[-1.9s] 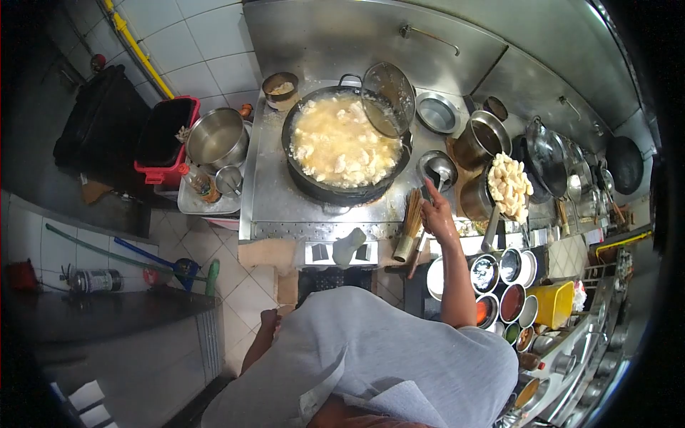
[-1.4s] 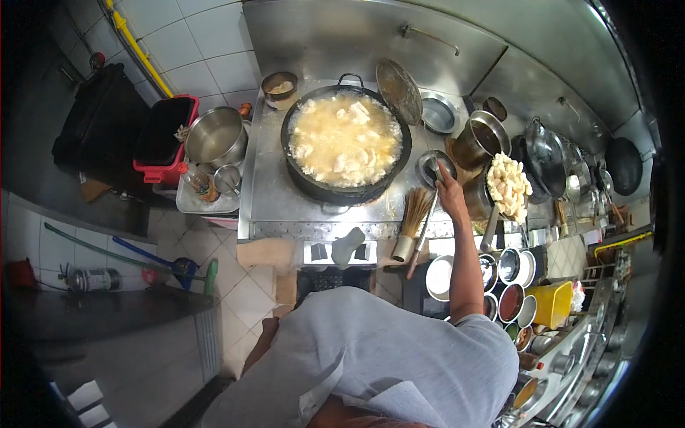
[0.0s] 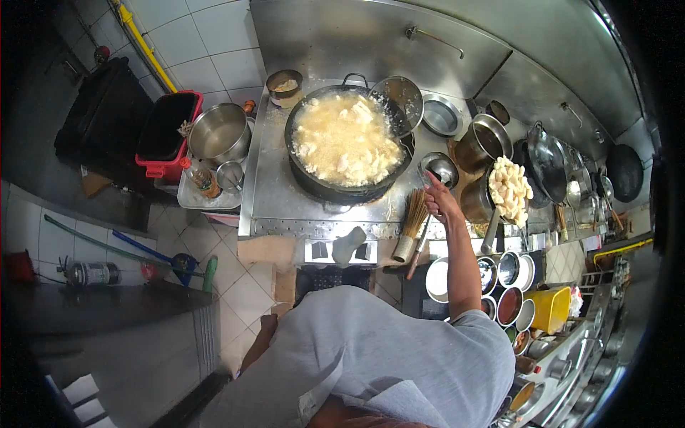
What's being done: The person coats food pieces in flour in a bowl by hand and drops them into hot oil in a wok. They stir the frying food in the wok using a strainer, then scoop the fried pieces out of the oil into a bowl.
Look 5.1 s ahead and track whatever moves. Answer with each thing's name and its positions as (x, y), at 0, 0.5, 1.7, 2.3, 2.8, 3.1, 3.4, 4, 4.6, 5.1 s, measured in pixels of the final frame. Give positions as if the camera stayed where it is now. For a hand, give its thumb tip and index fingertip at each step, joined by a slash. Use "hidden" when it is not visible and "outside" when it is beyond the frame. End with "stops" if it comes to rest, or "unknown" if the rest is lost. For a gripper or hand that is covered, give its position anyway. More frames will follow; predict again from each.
wire mesh strainer: (397, 107) (400, 100) (328, 69) (366, 91) (324, 102) (338, 108) (344, 102) (330, 143) (347, 169) (373, 127)
left hand: (278, 314)/(278, 316) (279, 315)/(279, 316) (281, 325)/(279, 324) (272, 300)/(274, 303) (273, 311)/(277, 315) (276, 314)/(279, 318) (275, 311)/(277, 314) stops
right hand: (426, 187)/(427, 174) (425, 195)/(426, 179) (401, 154)/(392, 127) (427, 189)/(422, 162) (406, 145)/(389, 127) (413, 145)/(398, 129) (429, 147)/(411, 127) (427, 207)/(411, 182) (475, 243)/(458, 217) (444, 245)/(444, 220)

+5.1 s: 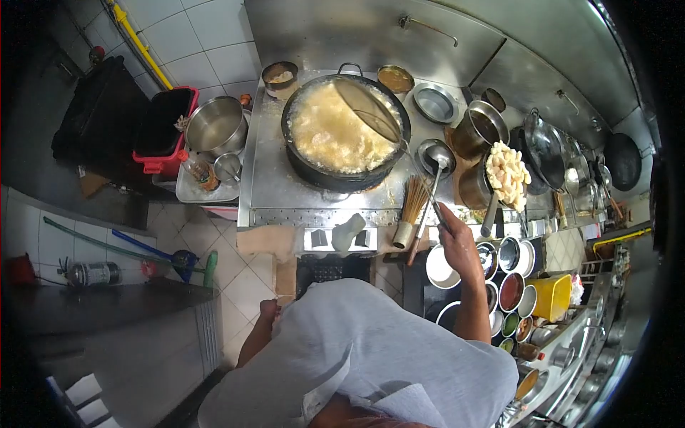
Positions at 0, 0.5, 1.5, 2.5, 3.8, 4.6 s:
wire mesh strainer: (368, 109) (363, 122) (395, 103) (490, 116) stops
perforated steel skimmer: (506, 177) (506, 177) (506, 177) (506, 177) (541, 217) outside
left hand: (279, 299)/(279, 305) (279, 302)/(279, 302) (279, 303)/(278, 301) (281, 301)/(278, 299) (285, 272)/(281, 271) (332, 290)/(336, 286)
right hand: (443, 226)/(443, 200) (408, 242)/(406, 221) (425, 240)/(429, 220) (468, 156)/(465, 153) (504, 275)/(506, 270) outside

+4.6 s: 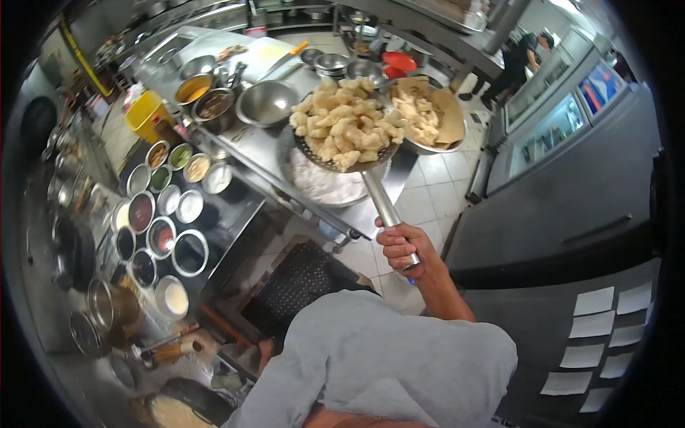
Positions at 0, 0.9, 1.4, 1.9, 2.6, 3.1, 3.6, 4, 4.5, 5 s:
perforated steel skimmer: (347, 125) (439, 114) (446, 116) (449, 108) (338, 86) (115, 297) (106, 334) (127, 326) (133, 336) (134, 349)
long steel ladle: (124, 353) (124, 353) (124, 353) (124, 353) (124, 353) (124, 353) (124, 353) (132, 363) (117, 380) (115, 375)
left hand: (277, 340)/(272, 340) (291, 305)/(287, 308) (287, 301)/(285, 301) (299, 314)/(295, 308) (297, 327)/(294, 329) (324, 373)/(324, 372) (229, 344)/(231, 343) (190, 317)/(196, 318) (175, 346)/(180, 348) (180, 343)/(186, 342)
right hand: (391, 229)/(383, 223) (452, 170)/(454, 167) (451, 165)/(455, 162) (453, 170)/(457, 167) (389, 192)/(391, 178) (202, 321)/(192, 309) (162, 344)/(156, 336) (158, 318)/(153, 313) (147, 324)/(148, 324) (149, 345)/(152, 348)

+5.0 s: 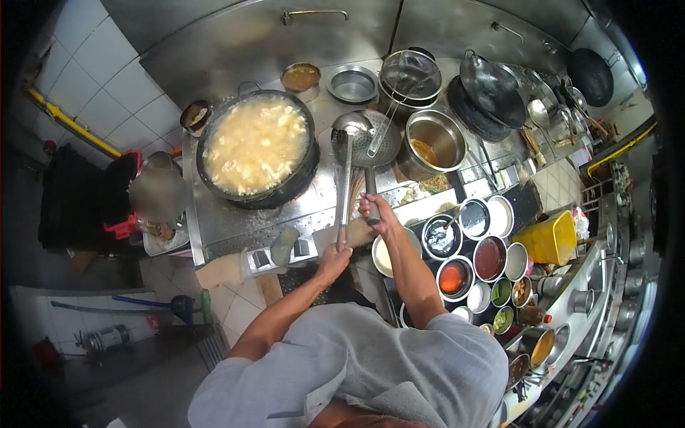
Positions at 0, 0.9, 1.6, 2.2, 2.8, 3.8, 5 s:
wire mesh strainer: (411, 76) (405, 65) (260, 135) (216, 157) (211, 154) (275, 116) (284, 116)
perforated steel skimmer: (370, 140) (359, 132) stops
long steel ladle: (352, 125) (356, 145) (347, 145) stops
left hand: (350, 250)/(346, 256) (359, 262)/(357, 257) (357, 266)/(349, 251) (255, 306)/(257, 303) (254, 334)/(256, 335) (260, 340)/(260, 344) (263, 334)/(264, 334)
right hand: (367, 195)/(362, 195) (393, 129)/(392, 134) (339, 236)/(336, 219) (283, 226)/(271, 208) (265, 229)/(258, 213) (342, 177)/(334, 161) (371, 210)/(363, 187)

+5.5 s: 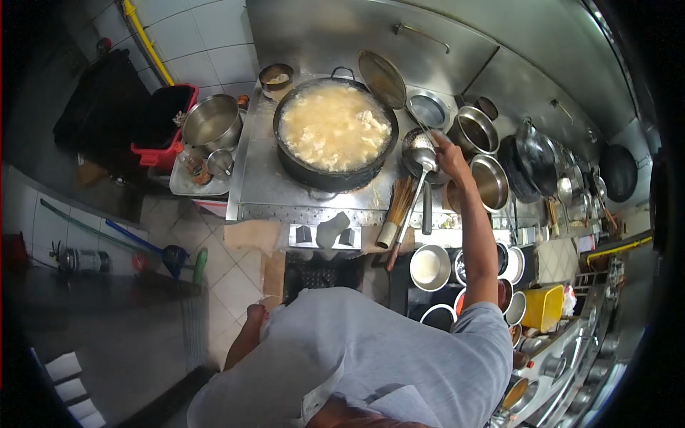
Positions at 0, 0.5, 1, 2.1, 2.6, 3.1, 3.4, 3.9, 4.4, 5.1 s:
wire mesh strainer: (383, 80) (369, 79) (363, 94) (354, 125) (355, 122) (363, 111) (372, 97) (354, 95) (343, 82) (345, 91)
left hand: (265, 309)/(266, 312) (275, 333)/(277, 337) (279, 335)/(280, 337) (275, 335)/(274, 336) (272, 331)/(271, 331) (269, 329)/(268, 328) (265, 322)/(265, 324) (268, 326)/(268, 327) (266, 315)/(266, 317) (266, 325)/(266, 325)
right hand: (441, 152)/(434, 128) (439, 126)/(431, 112) (437, 122)/(427, 112) (412, 156)/(403, 149) (398, 174)/(390, 164) (406, 179)/(402, 168) (408, 168)/(411, 149) (402, 178)/(403, 154) (414, 184)/(409, 156) (441, 184)/(434, 162)

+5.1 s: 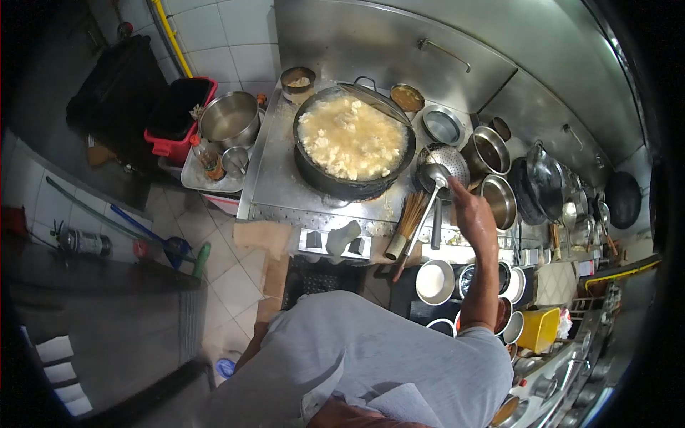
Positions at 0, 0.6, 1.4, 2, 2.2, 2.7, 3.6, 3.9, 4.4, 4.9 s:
wire mesh strainer: (374, 103) (355, 86) (366, 123) (344, 118) (332, 106) (313, 125) (333, 152) (327, 134) (379, 103) (378, 130)
right hand: (458, 202)/(453, 181) (410, 181)/(405, 158) (447, 188)/(435, 173) (404, 205)/(401, 187) (400, 207)/(395, 187) (372, 220)/(368, 199) (428, 242)/(420, 221) (393, 231)/(391, 212) (430, 194)/(430, 174) (444, 225)/(441, 206)

